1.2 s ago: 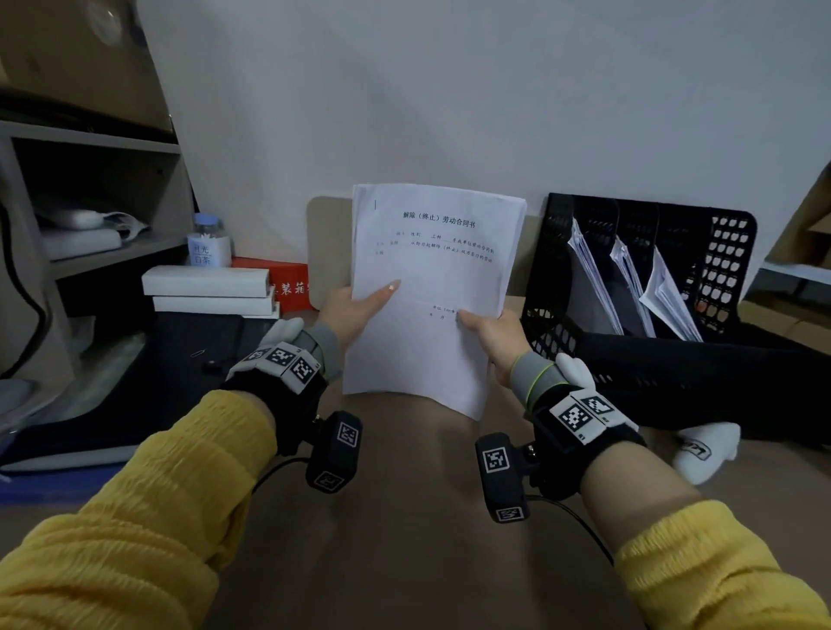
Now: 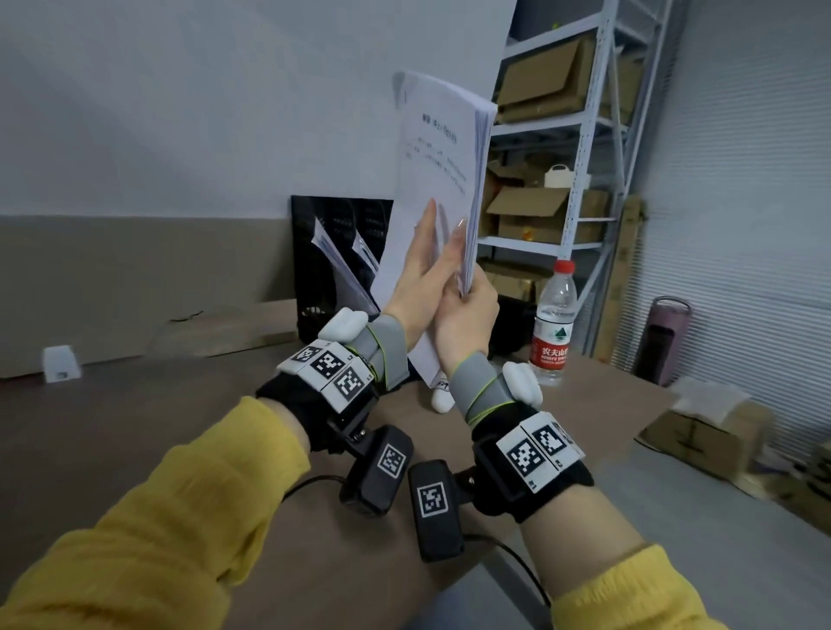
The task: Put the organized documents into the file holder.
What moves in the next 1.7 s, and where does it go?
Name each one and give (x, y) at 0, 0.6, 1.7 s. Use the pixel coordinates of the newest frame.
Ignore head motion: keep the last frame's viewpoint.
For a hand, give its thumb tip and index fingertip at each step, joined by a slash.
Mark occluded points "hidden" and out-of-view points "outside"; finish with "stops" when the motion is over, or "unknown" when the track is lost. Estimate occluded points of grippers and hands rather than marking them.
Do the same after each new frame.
stack of white printed documents: (431, 214) (492, 206) (441, 236)
left hand: (474, 224)/(438, 199) (516, 215)/(497, 207) (441, 229)/(453, 250)
right hand: (445, 269)/(437, 262) (504, 259)/(499, 248) (443, 270)/(437, 266)

